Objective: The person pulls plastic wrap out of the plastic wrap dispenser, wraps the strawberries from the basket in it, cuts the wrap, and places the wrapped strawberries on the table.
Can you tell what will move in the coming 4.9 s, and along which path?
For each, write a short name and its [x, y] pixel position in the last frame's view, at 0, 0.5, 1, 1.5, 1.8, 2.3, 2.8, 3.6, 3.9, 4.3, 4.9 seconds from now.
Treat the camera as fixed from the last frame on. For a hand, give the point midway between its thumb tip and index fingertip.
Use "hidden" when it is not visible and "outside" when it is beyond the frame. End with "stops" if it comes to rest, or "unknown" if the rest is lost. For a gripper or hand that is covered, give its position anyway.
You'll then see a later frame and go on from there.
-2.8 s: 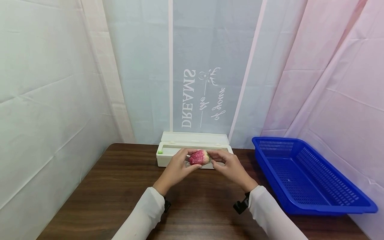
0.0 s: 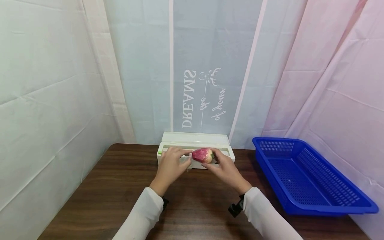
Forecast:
red strawberry in plastic wrap: [203, 156] [202, 157] [200, 160] [199, 161] [198, 160] [197, 159] [197, 159] [198, 161] [197, 162] [197, 163] [198, 166]
left hand: [194, 156] [198, 160] [198, 160] [201, 163] [201, 161] [199, 161] [199, 157] [200, 161] [200, 161] [200, 164] [204, 172]
right hand: [207, 158] [206, 159] [205, 160] [204, 162] [203, 162] [204, 156] [203, 160] [201, 163] [202, 166] [204, 170] [207, 175]

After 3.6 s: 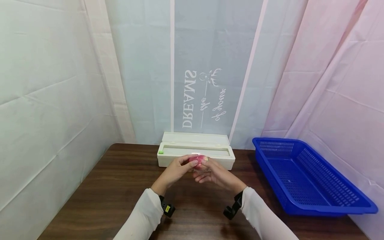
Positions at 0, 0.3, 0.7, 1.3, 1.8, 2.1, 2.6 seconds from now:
left hand: [201, 161] [200, 162] [200, 164] [204, 172] [200, 172] [199, 172] unknown
right hand: [201, 163] [202, 166] [204, 170] [207, 175] [208, 175] [204, 167] unknown

